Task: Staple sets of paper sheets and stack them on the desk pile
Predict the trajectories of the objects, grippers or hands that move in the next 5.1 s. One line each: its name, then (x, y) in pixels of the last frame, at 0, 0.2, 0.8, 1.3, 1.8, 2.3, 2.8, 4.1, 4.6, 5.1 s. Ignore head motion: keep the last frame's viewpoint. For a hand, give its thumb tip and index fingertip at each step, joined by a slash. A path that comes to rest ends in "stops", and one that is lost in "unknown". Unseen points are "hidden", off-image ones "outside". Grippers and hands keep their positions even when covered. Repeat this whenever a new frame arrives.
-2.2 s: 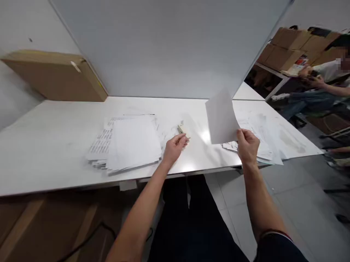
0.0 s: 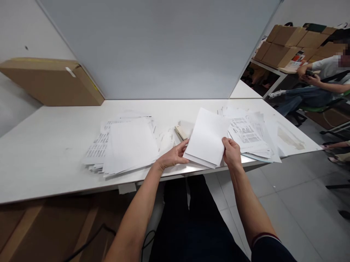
set of white paper sheets: (207, 138) (207, 138) (196, 151) (194, 148) (196, 144) (189, 146) (197, 131) (195, 139) (193, 137) (212, 158)
left hand: (191, 162)/(195, 138) (191, 159)/(196, 141) (188, 148)/(189, 143) (177, 139)/(177, 138) (175, 138)/(176, 134) (179, 137)/(176, 132) (178, 138)/(180, 136) (182, 143)/(182, 137) (180, 141)/(179, 145) (177, 144)/(183, 133)
right hand: (223, 137)/(223, 142) (223, 137)/(223, 142) (212, 143)/(211, 148) (211, 142)/(215, 144) (229, 139)/(227, 139) (200, 146)/(199, 144) (206, 141)/(206, 134) (210, 136)/(209, 139) (207, 136)/(208, 139) (218, 151)/(218, 153)

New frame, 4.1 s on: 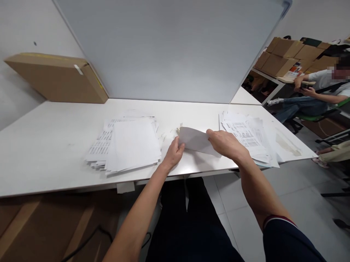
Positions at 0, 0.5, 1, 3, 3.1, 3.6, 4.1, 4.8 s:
set of white paper sheets: (197, 140) (195, 139) (213, 160) (144, 139) (139, 140) (134, 143) stops
set of white printed paper sheets: (243, 133) (243, 133) (243, 133) (243, 133) (243, 133) (243, 133) (241, 134) (199, 136)
left hand: (184, 144)/(184, 138) (183, 142)/(181, 146) (179, 145)/(185, 134) (182, 146)/(185, 137) (185, 147)/(186, 137) (178, 148)/(186, 137) (178, 148)/(186, 137) (178, 138)/(183, 136)
right hand: (213, 138)/(211, 141) (209, 138)/(210, 141) (218, 153)/(218, 155) (158, 134)/(159, 134) (151, 134)/(152, 135) (225, 130)/(232, 126) (237, 137)/(235, 139) (217, 135)/(223, 140)

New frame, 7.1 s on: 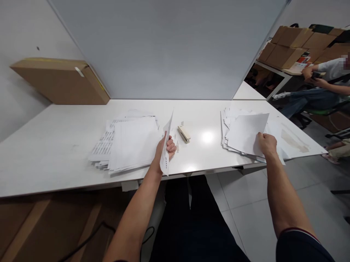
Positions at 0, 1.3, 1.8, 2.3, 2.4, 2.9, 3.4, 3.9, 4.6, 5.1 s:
set of white printed paper sheets: (166, 144) (171, 142) (192, 147) (191, 145) (191, 145) (201, 125) (195, 129) (201, 138) (200, 142) (213, 158)
left hand: (169, 136)/(170, 138) (170, 130)/(172, 138) (174, 133)/(176, 138) (174, 134)/(175, 141) (176, 135)/(175, 142) (177, 136)/(178, 133) (177, 136)/(179, 137) (177, 144)/(173, 130) (185, 142)/(187, 141) (178, 143)/(182, 133)
right hand: (258, 134)/(259, 139) (260, 135)/(259, 132) unknown

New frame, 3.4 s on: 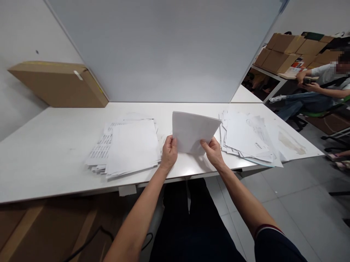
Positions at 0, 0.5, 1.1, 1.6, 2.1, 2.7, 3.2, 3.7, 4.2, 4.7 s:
set of white printed paper sheets: (194, 132) (199, 141) (199, 145) (213, 161) (210, 156) (210, 156) (174, 152) (134, 147) stops
set of white printed paper sheets: (244, 134) (244, 134) (244, 134) (244, 134) (244, 134) (244, 134) (244, 134) (244, 134) (244, 134) (230, 130)
left hand: (176, 139)/(178, 140) (176, 147)/(172, 133) (184, 145)/(186, 143) (177, 146)/(181, 136) (177, 148)/(185, 138) (176, 149)/(186, 139) unknown
right hand: (202, 140)/(200, 136) (220, 136)/(218, 139) (215, 140)/(216, 143) (217, 156)/(217, 157) (216, 152)/(216, 154) (217, 152)/(217, 152) unknown

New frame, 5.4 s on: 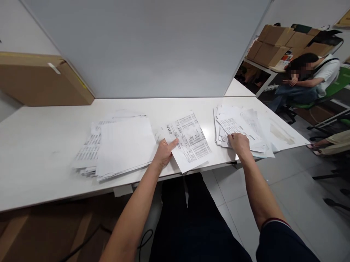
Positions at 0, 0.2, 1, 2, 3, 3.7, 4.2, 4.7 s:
set of white printed paper sheets: (187, 141) (187, 141) (185, 145) (194, 128) (194, 143) (207, 147) (206, 150) (204, 149)
left hand: (180, 139)/(180, 134) (180, 140)/(179, 135) (175, 134)/(178, 136) (177, 138)/(179, 133) (175, 148)/(179, 137) (169, 140)/(173, 133) (172, 144)/(179, 133) (171, 146)/(180, 134)
right hand: (230, 135)/(230, 138) (234, 132)/(232, 135) (204, 140)/(204, 145) (203, 138)/(200, 133) (216, 139)/(217, 142) (217, 141)/(216, 142) (214, 147)/(213, 148) (212, 146)/(210, 147)

